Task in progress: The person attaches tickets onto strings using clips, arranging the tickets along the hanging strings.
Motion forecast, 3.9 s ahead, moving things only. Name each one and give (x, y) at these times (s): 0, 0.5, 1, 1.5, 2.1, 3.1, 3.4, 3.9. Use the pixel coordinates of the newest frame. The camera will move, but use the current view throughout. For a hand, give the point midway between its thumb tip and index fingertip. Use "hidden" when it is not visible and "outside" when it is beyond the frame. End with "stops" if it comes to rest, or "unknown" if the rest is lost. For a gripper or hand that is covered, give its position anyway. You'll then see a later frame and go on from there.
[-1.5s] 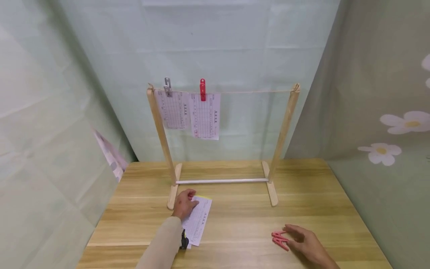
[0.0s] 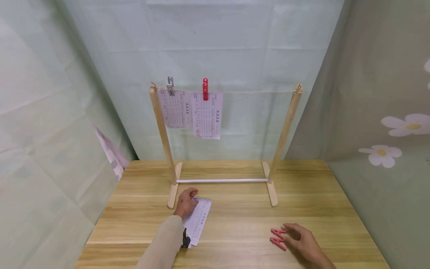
white paper ticket with yellow edge: (198, 220) (198, 218) (198, 220) (203, 216) (204, 202) (213, 168) (216, 158) (222, 141)
red plastic clip: (278, 232) (279, 231) (280, 231) (285, 223) (289, 198) (289, 149) (285, 134) (283, 114)
left hand: (189, 198) (187, 194) (188, 194) (194, 190) (194, 178) (195, 145) (197, 136) (202, 118)
right hand: (275, 233) (278, 232) (278, 230) (283, 222) (288, 196) (289, 143) (284, 128) (282, 108)

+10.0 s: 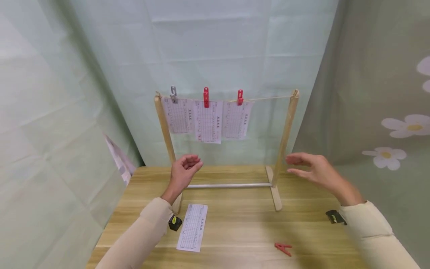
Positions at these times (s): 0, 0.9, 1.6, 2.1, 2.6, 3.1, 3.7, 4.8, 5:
white paper ticket: (193, 227) (193, 227) (193, 227) (194, 227) (194, 228) (202, 231) (212, 235) (234, 175) (240, 164)
red plastic clip: (282, 247) (282, 247) (282, 247) (282, 247) (282, 247) (282, 247) (282, 243) (292, 180) (292, 168)
left hand: (193, 160) (188, 193) (185, 203) (185, 205) (184, 207) (189, 208) (192, 210) (214, 149) (220, 141)
right hand: (281, 167) (286, 211) (289, 234) (284, 245) (283, 248) (280, 250) (279, 246) (289, 175) (289, 163)

